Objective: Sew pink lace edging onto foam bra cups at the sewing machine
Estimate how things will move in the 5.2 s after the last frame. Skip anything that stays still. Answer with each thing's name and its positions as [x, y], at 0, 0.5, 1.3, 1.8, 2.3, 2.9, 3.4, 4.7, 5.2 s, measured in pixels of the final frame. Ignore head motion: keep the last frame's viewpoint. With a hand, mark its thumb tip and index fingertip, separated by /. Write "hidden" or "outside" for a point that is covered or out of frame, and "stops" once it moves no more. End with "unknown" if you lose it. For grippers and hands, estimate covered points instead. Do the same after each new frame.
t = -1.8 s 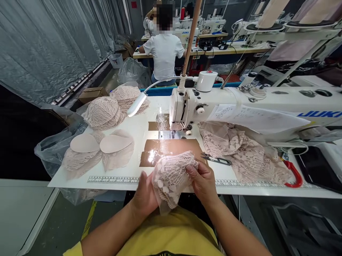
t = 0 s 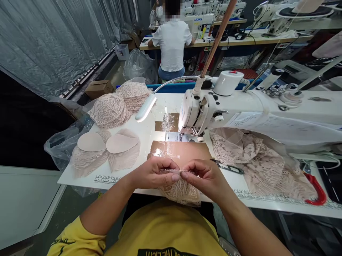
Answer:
pink lace bra cup with foam pad: [180, 188] [174, 184] [165, 144] [164, 140] [164, 138] [164, 140] [167, 170] [170, 161] [166, 153]
left hand: [179, 177]/[180, 179] [174, 162]/[170, 168] [182, 157]/[178, 160] [180, 144]/[182, 145] [180, 141]/[182, 139] [168, 147]/[175, 144] [171, 156]/[176, 154] [175, 151]/[181, 140] [179, 154]/[176, 155]
right hand: [181, 172]/[183, 177] [181, 165]/[180, 164] [187, 153]/[182, 155] [189, 149]/[180, 143] [190, 149]/[180, 142] [190, 148]/[180, 144] [190, 150]/[181, 148] [188, 148]/[182, 143] [193, 150]/[184, 148]

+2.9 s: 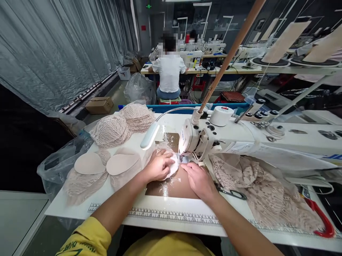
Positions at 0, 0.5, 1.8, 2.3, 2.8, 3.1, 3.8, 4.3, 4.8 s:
pink lace bra cup with foam pad: [165, 162] [168, 197] [171, 186] [166, 177] stops
left hand: [168, 170]/[176, 167] [172, 181]/[177, 179] [175, 174]/[181, 162] [180, 178]/[177, 180] [174, 173]/[174, 177] [179, 185]/[180, 185] [181, 187]/[183, 185] [179, 183]/[182, 181] [177, 180]/[182, 175]
right hand: [191, 171]/[180, 166] [191, 174]/[182, 171] [189, 171]/[182, 165] [194, 173]/[185, 171] [193, 187]/[185, 186] [195, 194]/[184, 189] [197, 190]/[187, 184] stops

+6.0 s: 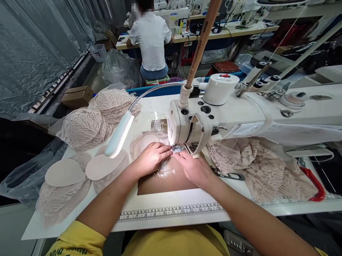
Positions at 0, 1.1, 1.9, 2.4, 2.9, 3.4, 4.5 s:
pink lace bra cup with foam pad: [152, 149] [160, 171] [159, 168] [156, 164] [157, 166] [158, 164] [158, 157]
left hand: [165, 157]/[174, 152] [166, 159]/[167, 156] [167, 161]/[173, 151] [143, 148]/[140, 150] [160, 161]/[158, 156] [161, 162]/[161, 159] [159, 153]/[158, 148]
right hand: [184, 161]/[173, 153] [183, 158]/[174, 153] [183, 159]/[175, 155] [175, 176]/[172, 174] [177, 174]/[175, 175] [184, 163]/[177, 162] [183, 161]/[174, 155]

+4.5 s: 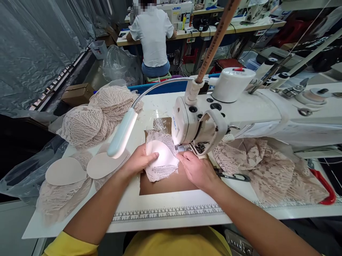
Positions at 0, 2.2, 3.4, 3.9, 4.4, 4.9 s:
pink lace bra cup with foam pad: [161, 156] [162, 151] [157, 148] stops
left hand: [163, 153]/[161, 147] [158, 162]/[158, 158] [175, 162]/[178, 155] [173, 163]/[177, 156] [175, 162]/[177, 154] [174, 168]/[178, 162]

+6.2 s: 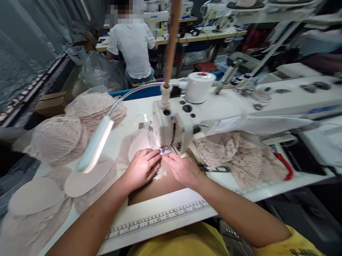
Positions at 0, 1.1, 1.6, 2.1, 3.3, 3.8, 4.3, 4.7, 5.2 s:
pink lace bra cup with foam pad: [139, 146] hidden hidden [124, 141] stops
pink lace bra cup with foam pad: [91, 183] hidden hidden [128, 185] [164, 199] [164, 198] [165, 197] [164, 191] [165, 188]
right hand: [170, 163]/[163, 157] [169, 161]/[161, 158] [168, 164]/[161, 159] [171, 164]/[163, 162] [169, 175]/[160, 170] [168, 168]/[166, 161] [169, 168]/[167, 171] [168, 167]/[164, 166] [169, 163]/[167, 165]

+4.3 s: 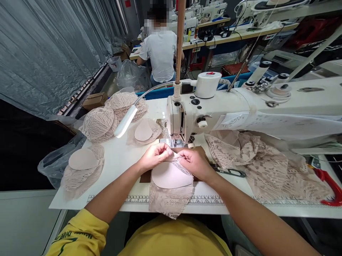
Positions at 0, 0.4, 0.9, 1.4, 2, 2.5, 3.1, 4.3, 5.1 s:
pink lace bra cup with foam pad: [172, 183] [172, 180] [173, 177] [168, 173] [160, 162] stops
left hand: [174, 152]/[170, 154] [172, 152]/[169, 154] [172, 157]/[175, 155] [172, 159]/[174, 148] [165, 151]/[171, 147] [172, 154]/[175, 152] [172, 152]/[170, 156] [174, 155]/[174, 156] [173, 154]/[174, 154]
right hand: [179, 158]/[177, 161] [179, 158]/[175, 157] [180, 156]/[178, 157] [179, 155]/[176, 150] [184, 150]/[179, 148] [183, 151]/[178, 153] [180, 154]/[176, 157] [184, 159]/[176, 162] [185, 153]/[177, 149]

